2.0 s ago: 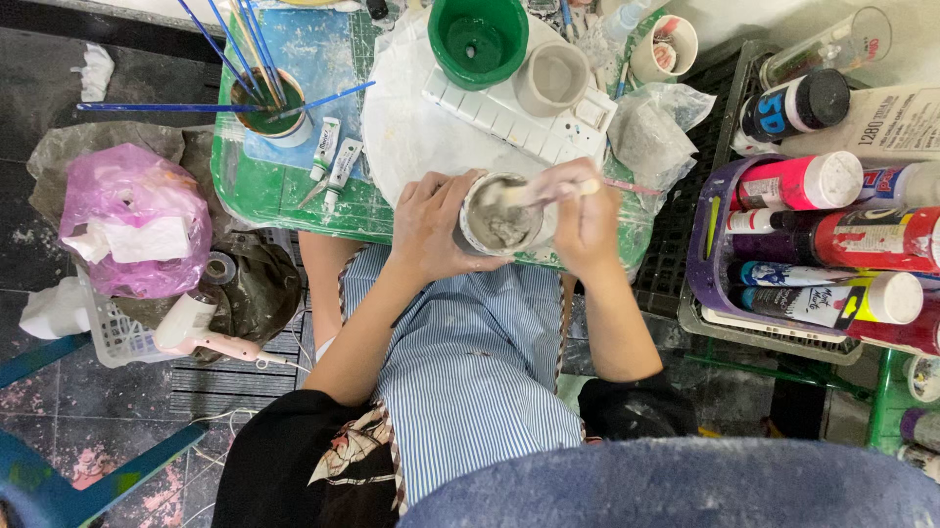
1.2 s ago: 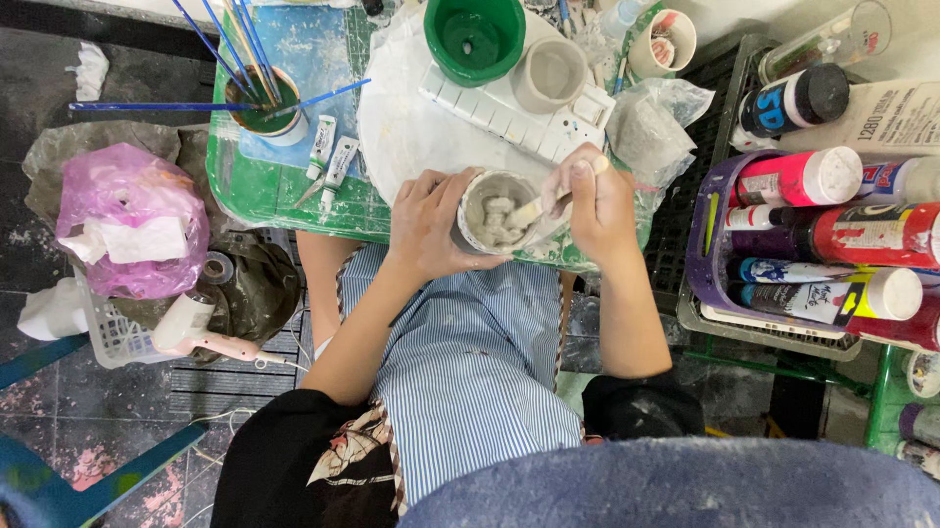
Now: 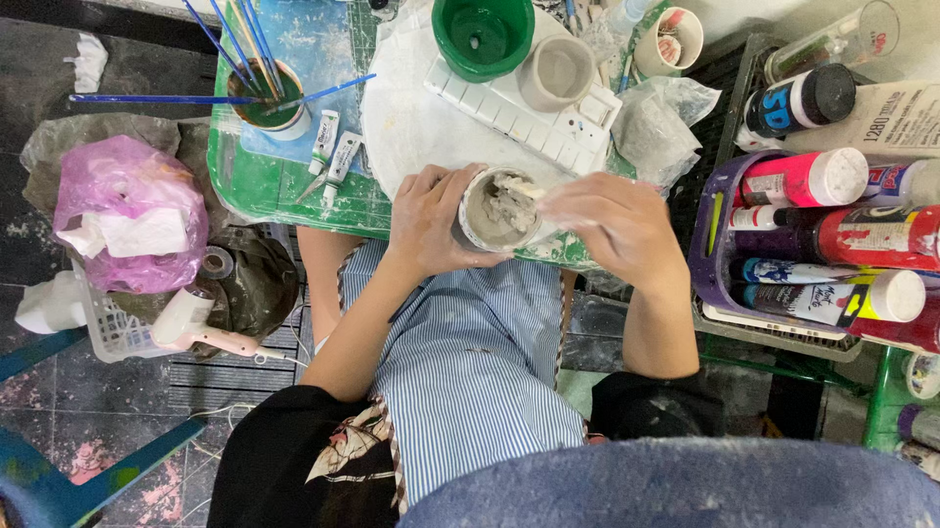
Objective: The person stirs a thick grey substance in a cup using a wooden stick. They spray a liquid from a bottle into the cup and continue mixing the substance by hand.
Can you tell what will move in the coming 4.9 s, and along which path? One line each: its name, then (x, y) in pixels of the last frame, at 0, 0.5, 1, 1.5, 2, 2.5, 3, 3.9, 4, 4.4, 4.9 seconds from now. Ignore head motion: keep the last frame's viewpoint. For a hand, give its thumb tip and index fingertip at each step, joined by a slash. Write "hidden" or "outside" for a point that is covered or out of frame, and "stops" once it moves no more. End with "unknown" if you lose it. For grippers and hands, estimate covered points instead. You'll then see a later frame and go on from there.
wooden stirring stick: (535, 192) (559, 201) (557, 198) (539, 200) (539, 196) (557, 198) (533, 206) (543, 213) (539, 202) (533, 207) (548, 212)
right hand: (563, 213)/(554, 212) (581, 155)/(569, 179) (582, 187)/(587, 183) (565, 194)/(555, 188) (563, 193)/(560, 188) (573, 207)/(562, 202) (547, 198)/(537, 201) (542, 202)/(536, 208) (543, 198)/(536, 203) (528, 197)/(508, 209) (556, 189)/(542, 212)

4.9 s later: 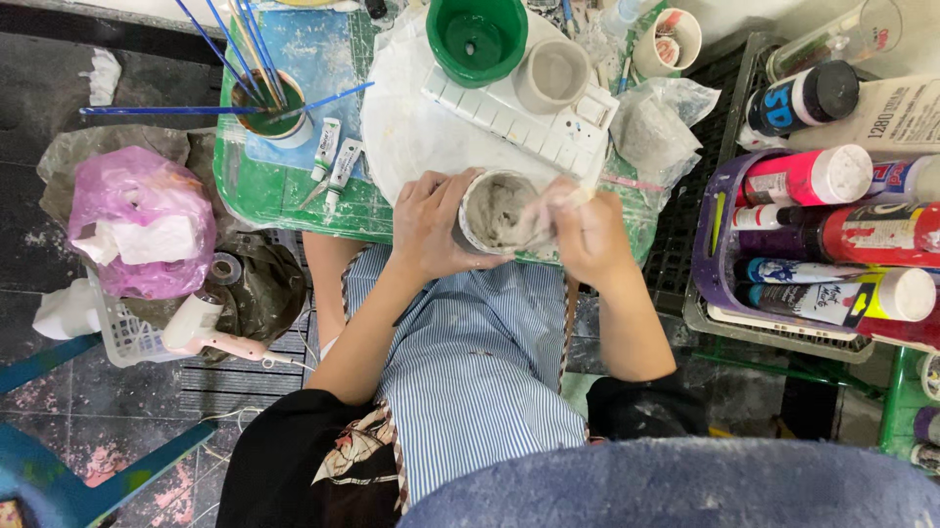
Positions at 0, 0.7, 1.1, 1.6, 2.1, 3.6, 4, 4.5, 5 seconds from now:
wooden stirring stick: (551, 216) (546, 205) (545, 197) (565, 185) (540, 201) (538, 198) (565, 235) (583, 207) (584, 209)
right hand: (558, 193)/(545, 216) (538, 192)/(536, 199) (549, 188)/(539, 191) (581, 173)/(560, 182) (555, 193)/(544, 201) (531, 190)/(541, 194) (578, 212)/(562, 236) (637, 191)/(595, 214) (633, 200)/(615, 199)

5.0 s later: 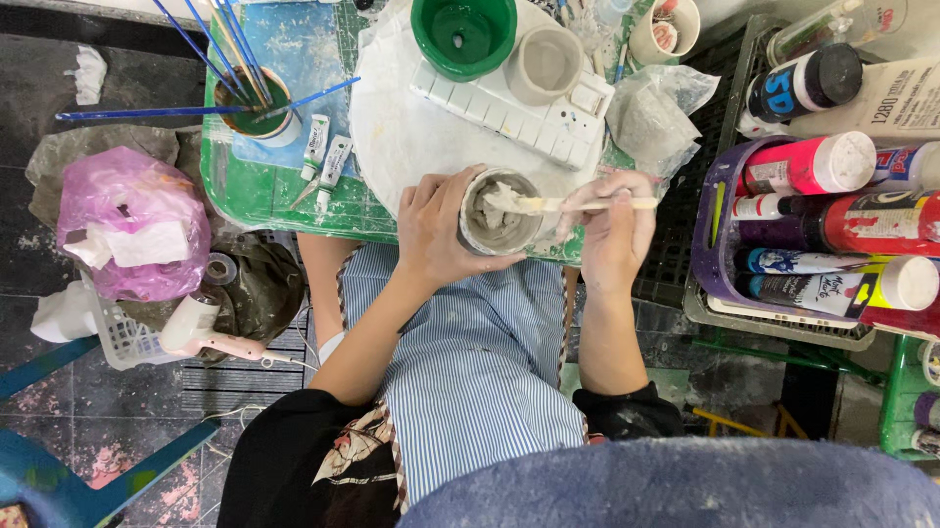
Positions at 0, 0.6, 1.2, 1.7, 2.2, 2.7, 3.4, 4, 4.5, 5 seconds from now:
wooden stirring stick: (577, 204) (601, 209) (568, 195) (562, 199) (594, 197) (603, 222) (581, 188) (574, 192) (568, 206) (494, 201)
right hand: (627, 193)/(608, 193) (663, 198)/(645, 197) (647, 185)/(617, 202) (619, 181)/(594, 194) (655, 178)/(630, 190) (653, 210)/(640, 209) (624, 198)/(615, 182) (616, 181)/(606, 183) (603, 201)/(597, 193) (500, 206)/(502, 189)

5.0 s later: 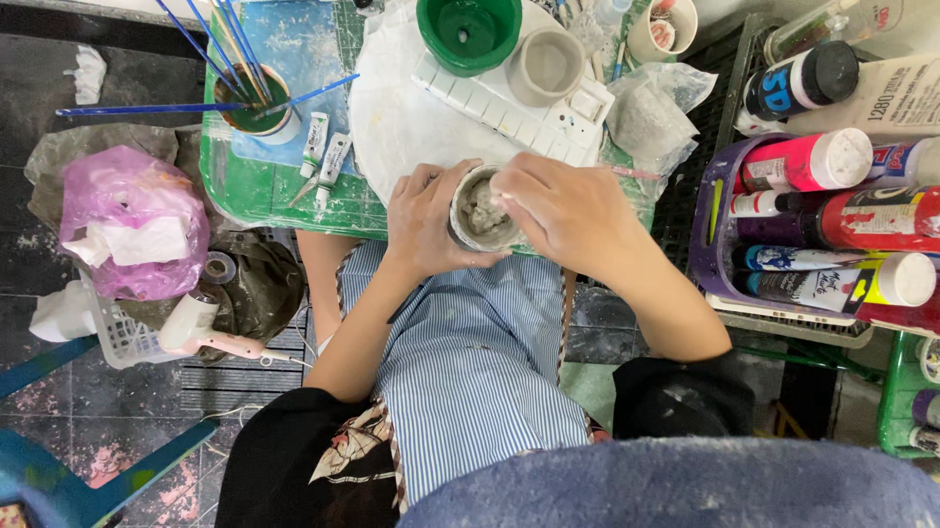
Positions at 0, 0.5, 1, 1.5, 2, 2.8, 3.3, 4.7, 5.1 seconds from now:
wooden stirring stick: (496, 199) (547, 200) (533, 189) (506, 156) stops
right hand: (501, 205)/(504, 188) (579, 169)/(575, 172) (558, 172)/(555, 159) (551, 174)/(515, 125) (578, 207)/(547, 143) (572, 267)/(562, 207) (595, 231)/(590, 156) (546, 257)/(563, 202) (534, 160)/(534, 125)

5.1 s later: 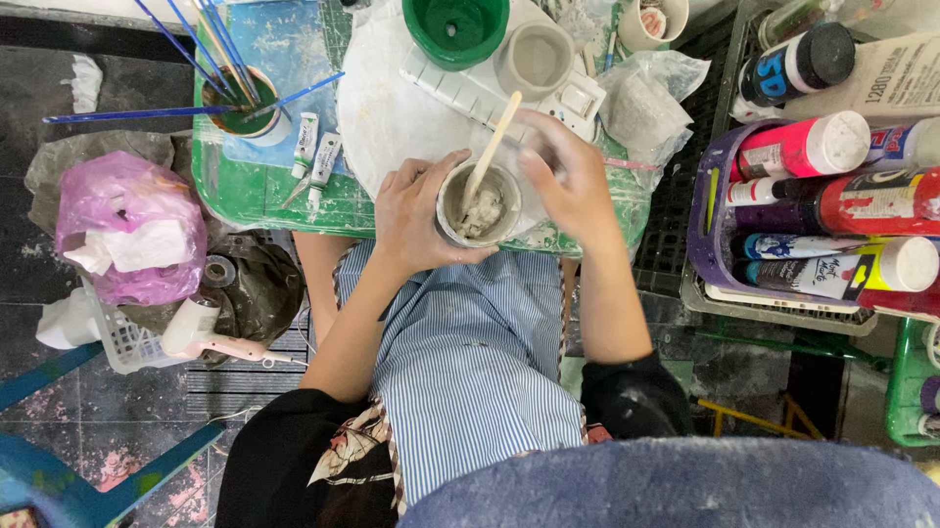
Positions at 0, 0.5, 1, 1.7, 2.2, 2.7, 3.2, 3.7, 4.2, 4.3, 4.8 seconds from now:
wooden stirring stick: (491, 150) (514, 172) (526, 213) (521, 182) (540, 238) (549, 206) (545, 191) (512, 215) (522, 192) (522, 209) (529, 182)
left hand: (493, 252)/(464, 153) (494, 253)/(465, 155) (495, 251)/(464, 158) (496, 251)/(463, 157) (516, 246)/(474, 157) (506, 249)/(468, 158) stops
right hand: (521, 156)/(521, 121) (530, 177)/(533, 163) (542, 190)/(547, 191) (531, 181)/(536, 173) (571, 219)/(560, 232) (590, 207)/(581, 207) (570, 188)/(569, 191) (537, 197)/(532, 201) (544, 192)/(542, 196) (546, 190)/(540, 196) (551, 182)/(543, 188)

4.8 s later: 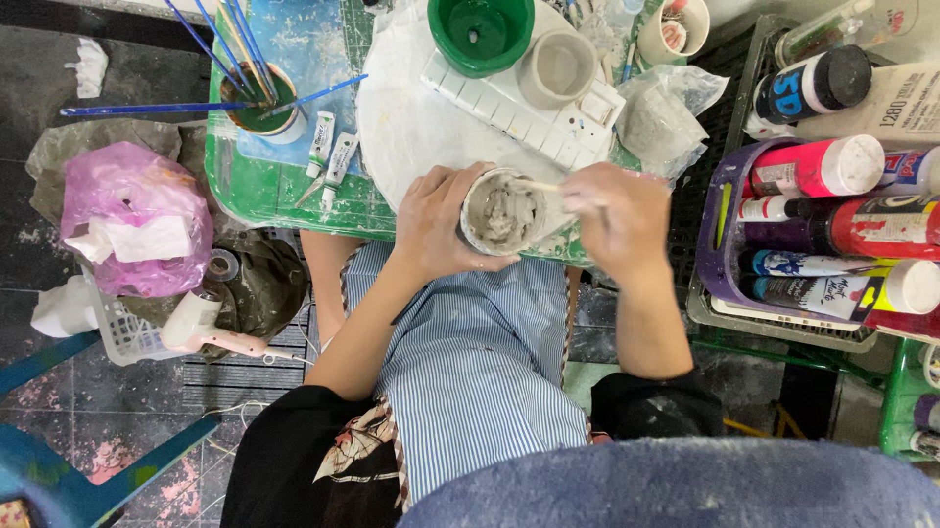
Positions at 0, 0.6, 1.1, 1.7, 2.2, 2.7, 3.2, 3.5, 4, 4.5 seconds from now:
wooden stirring stick: (549, 189) (554, 191) (548, 224) (543, 227) (552, 209) (553, 161) stops
spray bottle with pale blue top: (618, 19) (618, 19) (618, 19) (618, 19) (618, 19) (618, 19) (771, 37) (549, 184) (490, 224) (585, 239)
left hand: (514, 259)/(486, 164) (512, 260)/(486, 165) (509, 263)/(483, 163) (505, 261)/(483, 160) (507, 260)/(488, 163) (503, 241)/(463, 147) (494, 226)/(442, 145) (492, 232)/(447, 166) (485, 242)/(455, 189) (518, 264)/(509, 219)
right hand: (570, 190)/(563, 195) (579, 191)/(567, 196) (580, 200)/(567, 207) (568, 209)/(562, 209) (574, 184)/(575, 192) (631, 36)/(670, 12) (806, 2)/(818, 20) (557, 130)/(585, 124) (492, 193)/(517, 181) (524, 241)/(655, 218)

